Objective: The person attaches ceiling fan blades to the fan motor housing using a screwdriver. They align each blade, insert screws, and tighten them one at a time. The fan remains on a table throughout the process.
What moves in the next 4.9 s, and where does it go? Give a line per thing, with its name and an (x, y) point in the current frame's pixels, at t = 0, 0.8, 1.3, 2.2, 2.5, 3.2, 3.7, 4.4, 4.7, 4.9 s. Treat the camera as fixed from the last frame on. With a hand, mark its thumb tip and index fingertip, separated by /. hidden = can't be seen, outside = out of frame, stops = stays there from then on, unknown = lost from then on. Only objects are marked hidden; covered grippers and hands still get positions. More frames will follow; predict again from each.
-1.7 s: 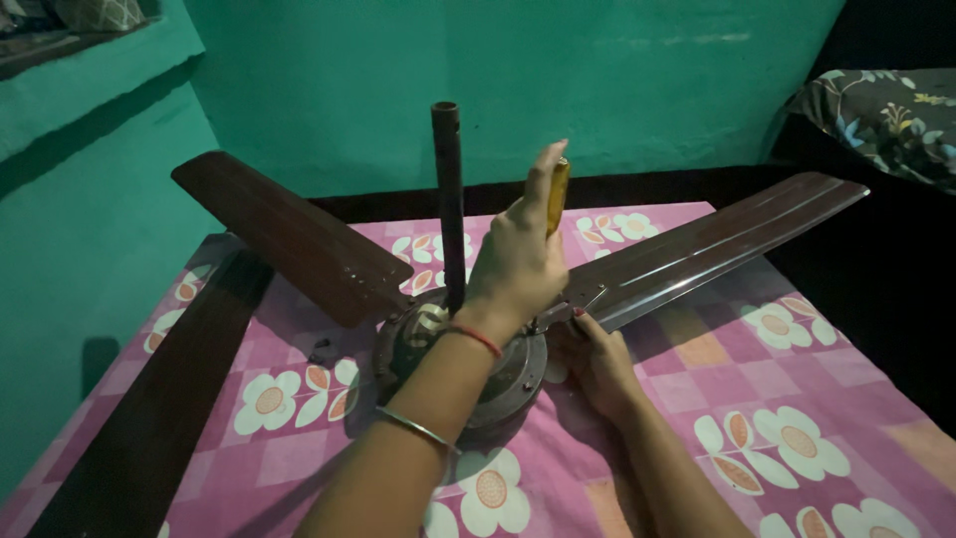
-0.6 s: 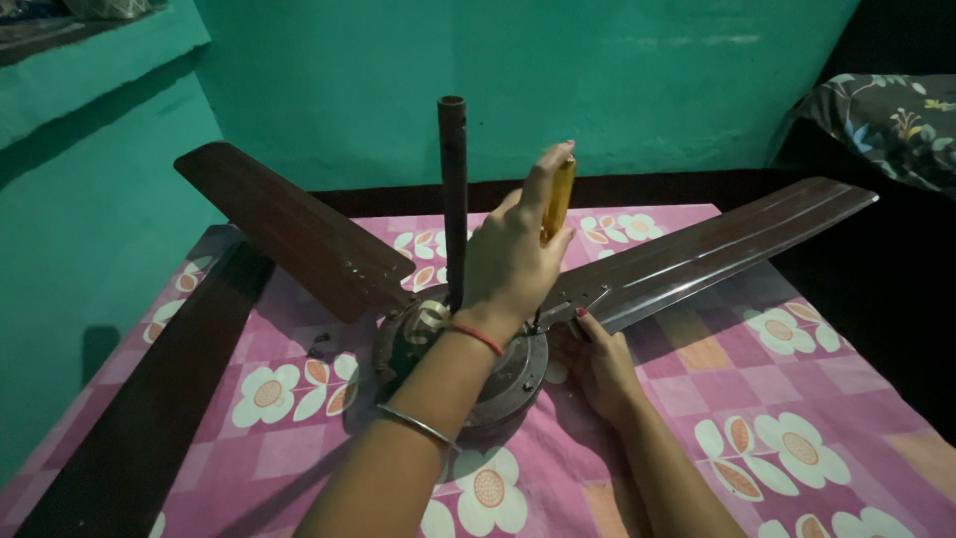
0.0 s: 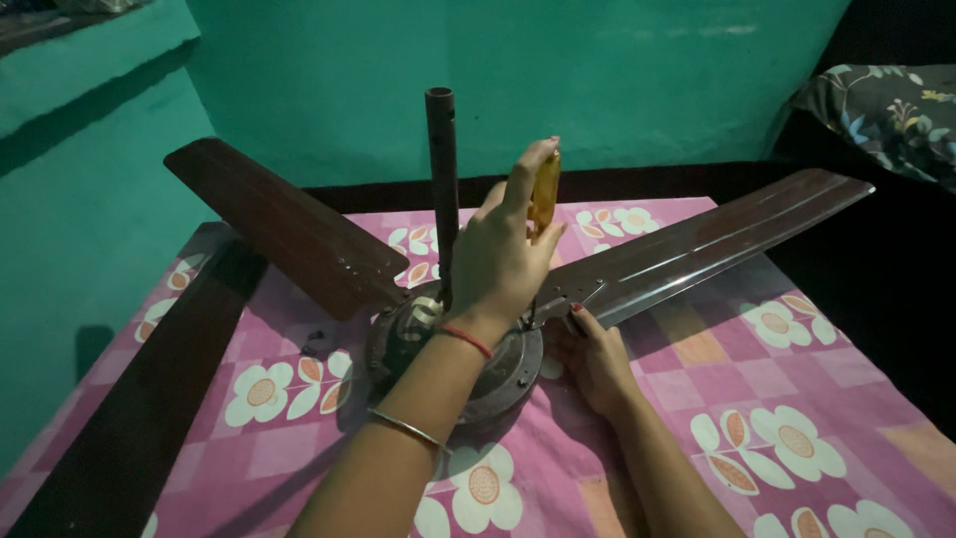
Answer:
left hand: (564, 219)/(547, 137) (558, 217)/(542, 137) (563, 217)/(553, 138) (566, 225)/(545, 147) (566, 225)/(538, 146) (570, 233)/(549, 162) (565, 236)/(552, 152) (572, 226)/(571, 141) (572, 220)/(570, 138) (573, 221)/(561, 142)
right hand: (575, 306)/(561, 308) (576, 305)/(558, 306) (547, 323)/(542, 319) (534, 327)/(537, 311) (535, 323)/(539, 310) (534, 325)/(539, 314) (531, 326)/(539, 315) (533, 325)/(539, 317) (534, 325)/(539, 316) (539, 322)/(543, 310)

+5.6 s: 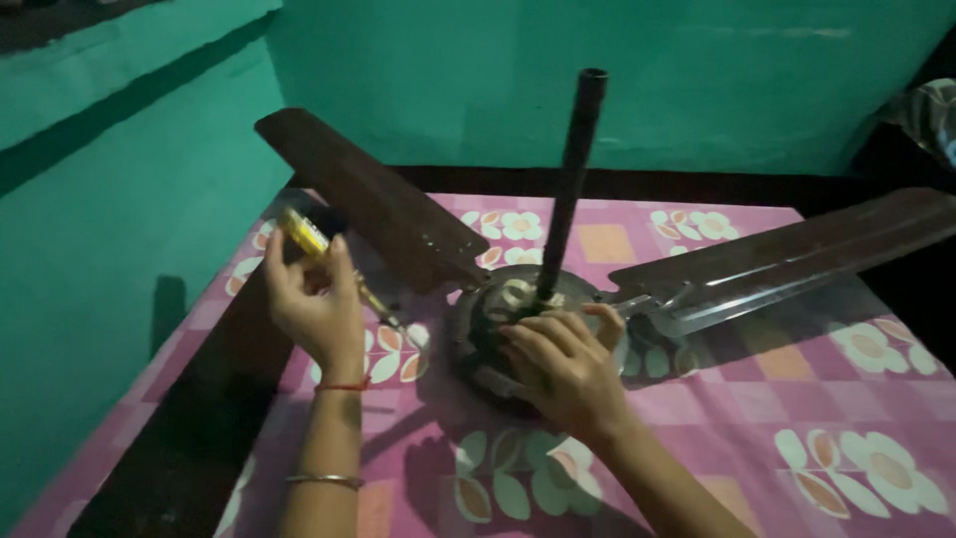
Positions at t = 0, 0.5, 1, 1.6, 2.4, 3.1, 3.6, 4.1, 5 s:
yellow-handled screwdriver: (338, 266) (318, 323) (319, 325) (342, 296) (597, 248) (637, 271) (641, 270) (646, 271) (656, 275)
left hand: (341, 241)/(276, 219) (321, 306)/(294, 302) (320, 307)/(297, 303) (333, 276)/(279, 252) (618, 244)/(584, 164) (656, 271)/(646, 180) (666, 276)/(655, 181) (682, 268)/(678, 179) (690, 278)/(695, 181)
right hand: (509, 350)/(509, 333) (411, 335)/(402, 325) (376, 333)/(380, 328) (456, 356)/(451, 338) (618, 391)/(605, 361) stops

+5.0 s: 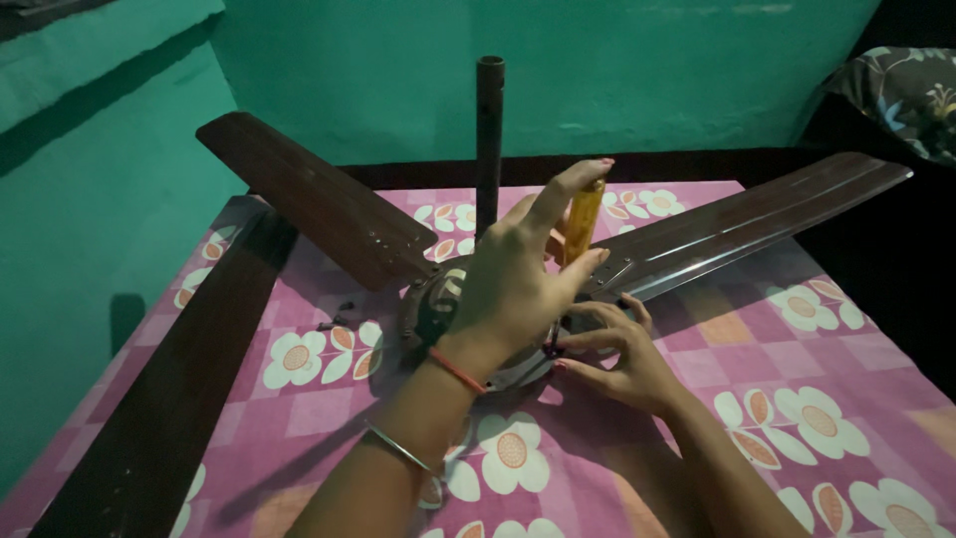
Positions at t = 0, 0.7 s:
left hand: (607, 258)/(599, 165) (588, 238)/(582, 147)

